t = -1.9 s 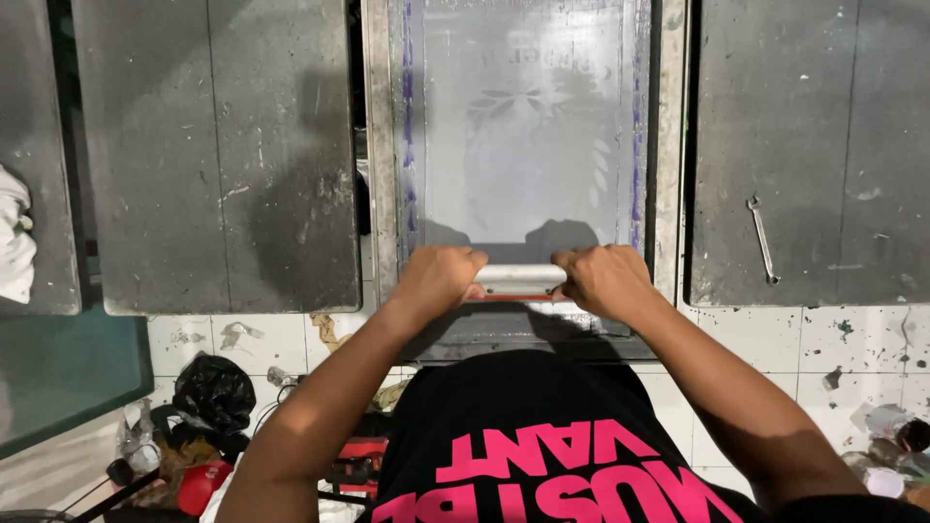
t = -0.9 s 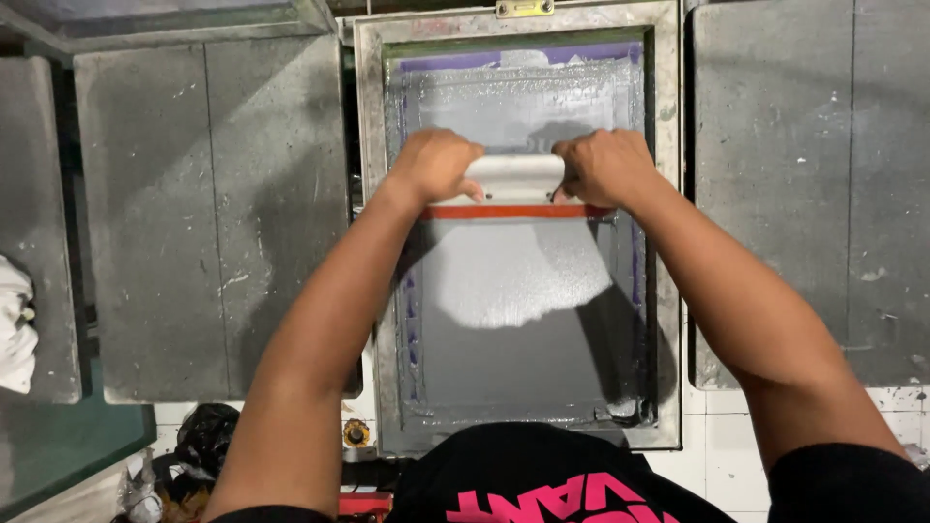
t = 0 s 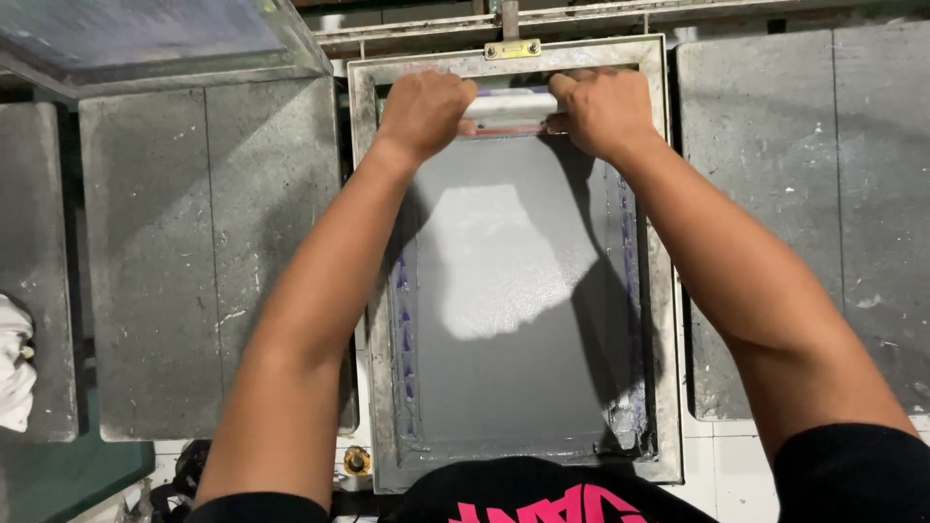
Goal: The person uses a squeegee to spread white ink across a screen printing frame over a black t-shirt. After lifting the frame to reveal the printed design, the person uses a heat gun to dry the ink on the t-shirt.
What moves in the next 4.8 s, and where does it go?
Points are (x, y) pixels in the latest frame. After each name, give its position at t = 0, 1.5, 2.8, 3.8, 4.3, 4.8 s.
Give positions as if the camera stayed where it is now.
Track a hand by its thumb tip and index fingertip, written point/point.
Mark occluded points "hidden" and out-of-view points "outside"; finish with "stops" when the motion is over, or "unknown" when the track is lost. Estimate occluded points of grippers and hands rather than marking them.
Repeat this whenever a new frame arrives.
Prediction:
squeegee with silver handle and red blade: (513, 112) (497, 104) (504, 221) (517, 398) (520, 432) (520, 425)
left hand: (474, 128)/(451, 108) (467, 125)/(437, 111) (472, 235)/(445, 231) (477, 410)/(467, 406) (491, 439)/(467, 435) (484, 433)/(466, 433)
right hand: (544, 128)/(570, 99) (528, 121)/(548, 98) (543, 233)/(567, 223) (573, 400)/(574, 393) (575, 429)/(573, 421) (579, 425)/(576, 420)

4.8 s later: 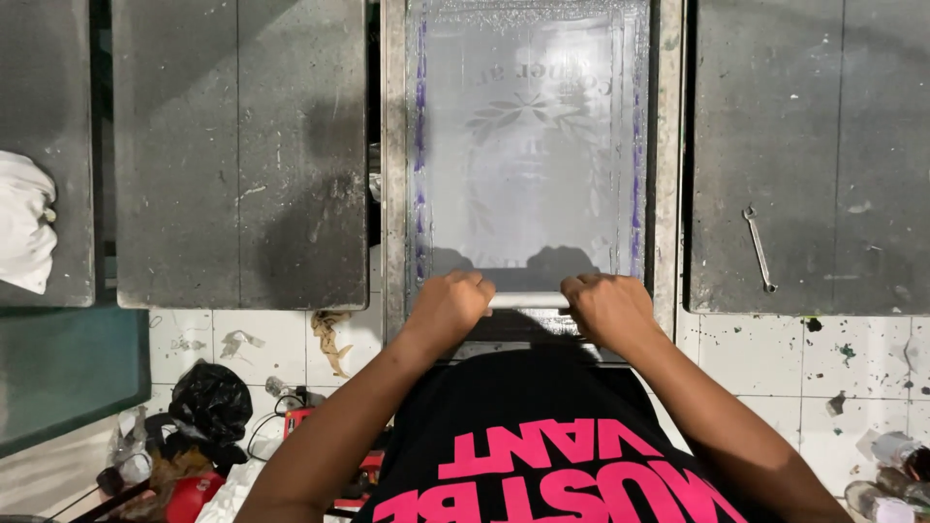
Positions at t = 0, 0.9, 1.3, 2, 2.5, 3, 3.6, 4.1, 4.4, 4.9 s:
squeegee with silver handle and red blade: (527, 302) (532, 274) (547, 298) (555, 293) (557, 226) (559, 111) (562, 6) outside outside outside
left hand: (493, 307)/(475, 306) (497, 287)/(486, 270) (512, 313)/(501, 293) (518, 303)/(511, 284) (524, 232)/(510, 212) (524, 120)/(512, 95) (527, 29)/outside (531, 1)/outside (527, 1)/outside outside
right hand: (583, 306)/(580, 302) (577, 286)/(576, 264) (594, 310)/(593, 291) (597, 305)/(605, 290) (597, 237)/(608, 219) (595, 122)/(605, 101) (603, 16)/outside outside (607, 1)/outside outside

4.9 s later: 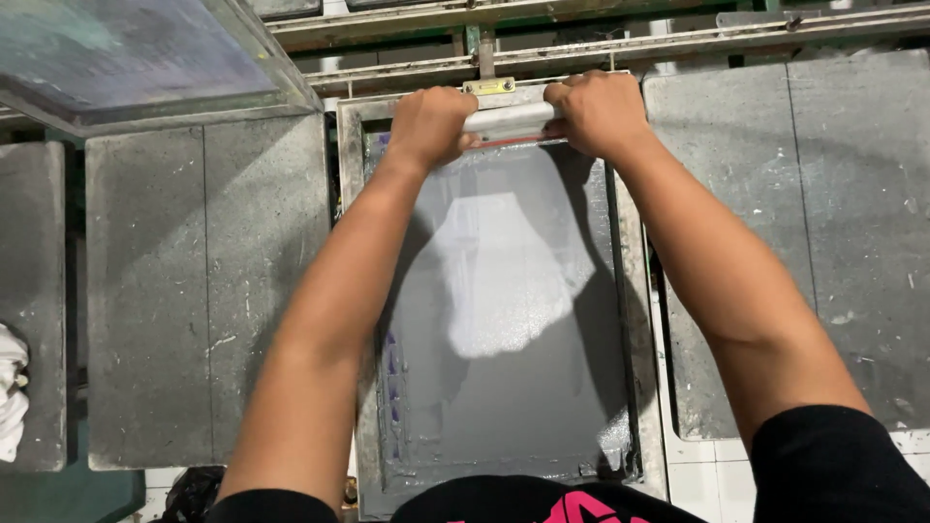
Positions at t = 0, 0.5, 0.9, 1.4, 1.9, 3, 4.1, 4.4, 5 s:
squeegee with silver handle and red blade: (511, 123) (516, 145) (515, 136) (513, 136) (513, 149) (528, 323) (533, 456) (532, 464) (525, 428)
left hand: (475, 140)/(452, 125) (472, 156)/(470, 146) (471, 152)/(463, 143) (470, 142)/(467, 139) (467, 159)/(460, 148) (480, 325)/(484, 331) (492, 473)/(486, 442) (490, 480)/(485, 449) (489, 439)/(486, 404)
right hand: (548, 130)/(567, 108) (560, 139)/(565, 142) (565, 140)/(571, 133) (578, 128)/(571, 127) (555, 157)/(563, 145) (571, 318)/(566, 309) (585, 467)/(591, 446) (583, 475)/(588, 449) (571, 435)/(570, 411)

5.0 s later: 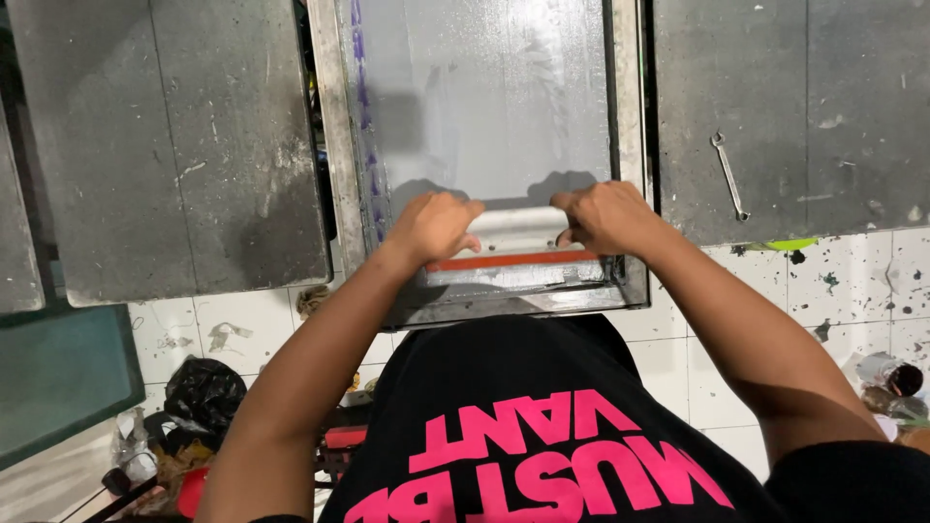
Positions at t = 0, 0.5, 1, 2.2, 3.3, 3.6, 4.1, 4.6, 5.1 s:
squeegee with silver handle and red blade: (516, 238) (521, 245) (519, 261) (511, 111) outside outside outside outside outside
left hand: (480, 249)/(476, 220) (483, 260)/(471, 237) (478, 278)/(483, 245) (465, 131)/(459, 96) outside outside outside outside outside
right hand: (561, 240)/(561, 219) (571, 254)/(573, 228) (564, 271)/(569, 249) (558, 119)/(557, 80) outside outside outside outside outside

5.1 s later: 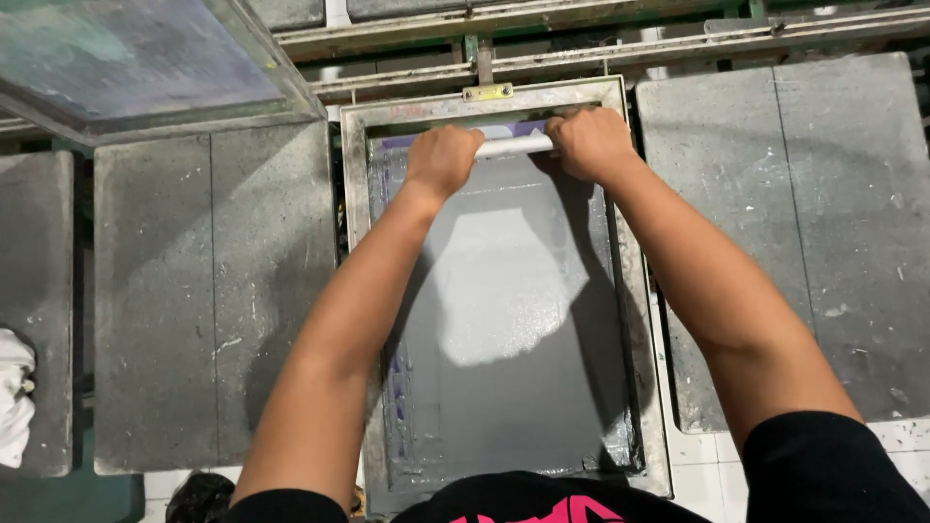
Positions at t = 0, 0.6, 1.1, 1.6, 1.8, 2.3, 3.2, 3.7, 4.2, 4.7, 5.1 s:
squeegee with silver handle and red blade: (514, 147) (516, 174) (518, 215) (522, 264) (524, 286) (532, 355) (542, 458) (544, 462) (546, 464) (533, 470) (516, 477)
left hand: (468, 156)/(468, 160) (468, 178)/(473, 182) (464, 223)/(470, 228) (469, 271)/(472, 281) (471, 293)/(475, 304) (488, 365)/(492, 365) (497, 473)/(500, 466) (494, 467)/(498, 478) (492, 478)/(495, 489) (481, 493)/(488, 499) (458, 515)/(469, 515)
right hand: (564, 145)/(564, 140) (567, 175)/(561, 170) (566, 216)/(564, 215) (573, 266)/(567, 262) (575, 291)/(569, 287) (579, 358)/(571, 350) (594, 468)/(585, 449) (596, 478)/(593, 464) (591, 474)/(595, 471) (593, 487)/(584, 471) (574, 492)/(565, 477)

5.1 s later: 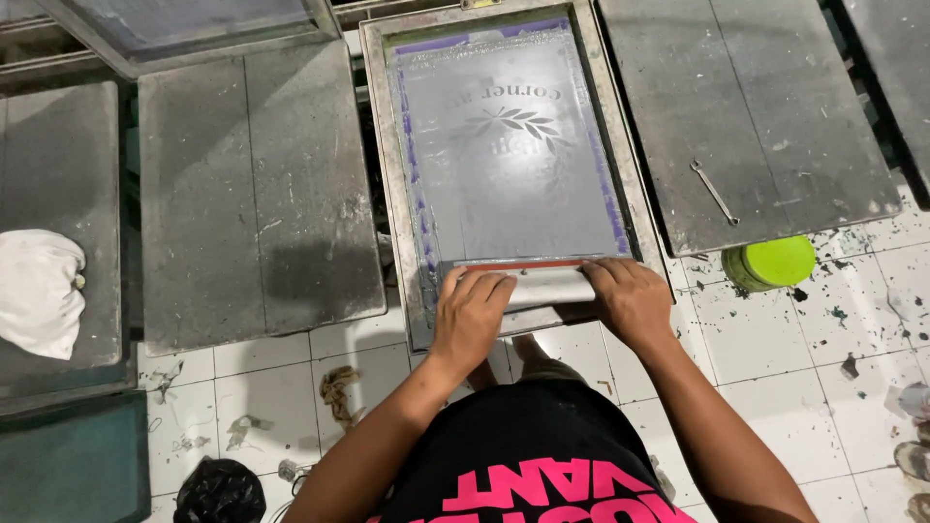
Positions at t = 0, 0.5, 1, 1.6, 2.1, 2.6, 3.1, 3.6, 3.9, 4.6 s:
squeegee with silver handle and red blade: (543, 283) (528, 281) (530, 289) (535, 300) (538, 300) stops
left hand: (502, 288)/(512, 282) (481, 297)/(480, 277) (481, 317)/(476, 307) (484, 335)/(482, 323) (486, 342)/(481, 320) (449, 289)/(430, 242) (433, 204)/(409, 165) (426, 189)/(404, 150) (434, 197)/(411, 156) (403, 182)/(391, 154)
right hand: (595, 277)/(586, 267) (593, 273)/(585, 265) (575, 278)/(569, 271) (592, 314)/(572, 296) (591, 316)/(582, 302) (642, 265)/(661, 228) (630, 186)/(649, 149) (626, 158)/(639, 132) stops

